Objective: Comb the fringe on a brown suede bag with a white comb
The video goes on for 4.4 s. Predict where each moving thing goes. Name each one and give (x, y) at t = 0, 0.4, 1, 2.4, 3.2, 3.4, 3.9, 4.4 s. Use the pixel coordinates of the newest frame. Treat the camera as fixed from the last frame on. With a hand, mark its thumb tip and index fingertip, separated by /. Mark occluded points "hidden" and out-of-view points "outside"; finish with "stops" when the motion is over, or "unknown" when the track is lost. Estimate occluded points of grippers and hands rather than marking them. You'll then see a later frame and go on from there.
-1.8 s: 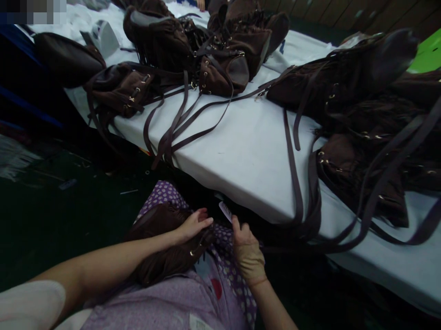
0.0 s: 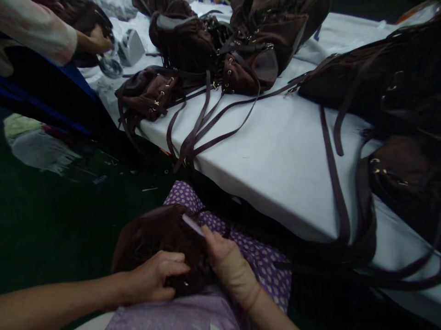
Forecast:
brown suede fringed bag: (160, 246) (170, 243) (181, 239) (186, 236) (191, 244) (190, 254) (182, 256) (174, 252)
white plastic comb: (194, 225) (230, 223) (214, 209) (222, 205) (244, 210) (227, 207) (275, 223) (277, 236)
right hand: (228, 242)/(218, 227) (249, 241)/(237, 226) (229, 222)/(216, 206) (228, 220)/(222, 211) (243, 230)/(242, 216) (238, 228)/(230, 210) (275, 248)/(268, 235) (284, 256)/(276, 240)

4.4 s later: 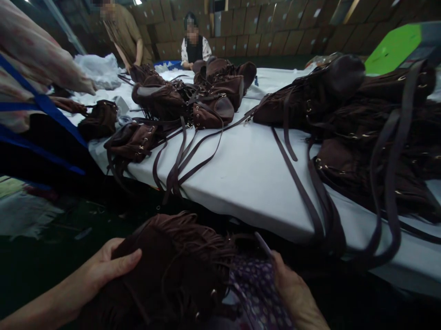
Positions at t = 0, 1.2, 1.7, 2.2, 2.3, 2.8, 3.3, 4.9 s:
brown suede fringed bag: (162, 277) hidden hidden (157, 277) (157, 265) (168, 264) (192, 289) (172, 280)
white plastic comb: (265, 246) (241, 236) (215, 234) (198, 243) (182, 263) (237, 268) (258, 238) (218, 244)
right hand: (275, 264)/(265, 250) (263, 262)/(254, 247) (239, 265)/(231, 246) (177, 272)/(182, 250) (174, 279)/(172, 263) (245, 265)/(225, 271) (236, 269)/(233, 235) (236, 263)/(224, 250)

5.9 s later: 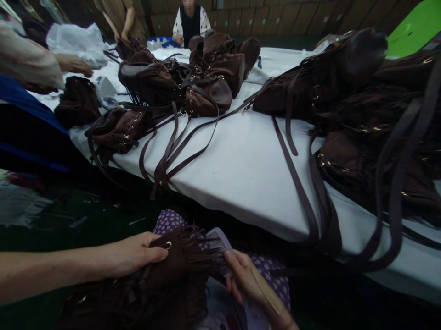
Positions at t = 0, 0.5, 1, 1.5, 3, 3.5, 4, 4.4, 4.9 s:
brown suede fringed bag: (148, 284) (150, 285) (140, 292) (135, 284) (144, 286) (131, 287) (132, 296) (142, 290) (148, 274)
white plastic comb: (220, 243) (194, 231) (245, 231) (251, 239) (217, 226) (230, 228) (211, 228) (207, 228) (203, 221)
left hand: (171, 256)/(169, 263) (176, 254)/(175, 263) (168, 253)/(171, 261) (158, 239)/(160, 245) (155, 236)/(157, 243) (139, 242)/(140, 243) (143, 256)/(146, 265) (148, 247)/(154, 254) (167, 241)/(179, 221)
right hand: (227, 248)/(219, 258) (213, 254)/(209, 237) (243, 247)/(240, 238) (256, 250)/(251, 245) (218, 251)/(215, 236) (228, 246)/(227, 234) (225, 246)/(218, 231) (214, 248)/(210, 238) (214, 238)/(208, 223)

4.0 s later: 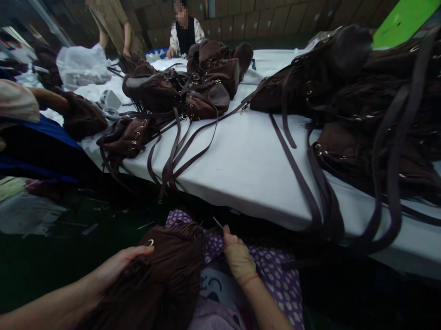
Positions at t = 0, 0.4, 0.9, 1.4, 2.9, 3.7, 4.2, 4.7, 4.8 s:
brown suede fringed bag: (152, 282) (160, 277) (163, 268) (158, 283) (172, 275) (160, 234) (171, 205) (163, 264) (162, 274)
white plastic comb: (219, 225) (215, 225) (211, 217) (215, 248) (221, 245) hidden hidden (202, 231) (206, 227)
left hand: (159, 247)/(162, 256) (163, 239)/(168, 247) (179, 237)/(188, 218) (200, 256)/(194, 271) (185, 234)/(179, 211) (175, 262)/(193, 257) (186, 246)/(201, 240) (169, 315)/(173, 305) (183, 270)/(177, 271)
right hand: (233, 241)/(226, 227) (223, 243)/(218, 234) (223, 232)/(215, 219) (239, 252)/(222, 245) (228, 253)/(222, 254) unknown

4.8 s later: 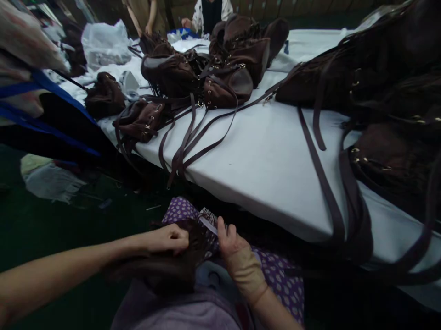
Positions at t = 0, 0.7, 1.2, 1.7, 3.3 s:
brown suede fringed bag: (162, 261) (153, 269) (153, 266) (151, 276) (141, 289)
white plastic comb: (209, 222) (218, 263) (239, 273) (226, 279) (237, 248)
left hand: (182, 261)/(177, 261) (200, 271)/(188, 295) (193, 271)/(174, 291) (200, 224)/(206, 232) (160, 238)/(170, 225)
right hand: (227, 233)/(219, 218) (245, 257)/(227, 246) (287, 275)/(259, 254) (237, 283)/(224, 259) (241, 270)/(238, 252)

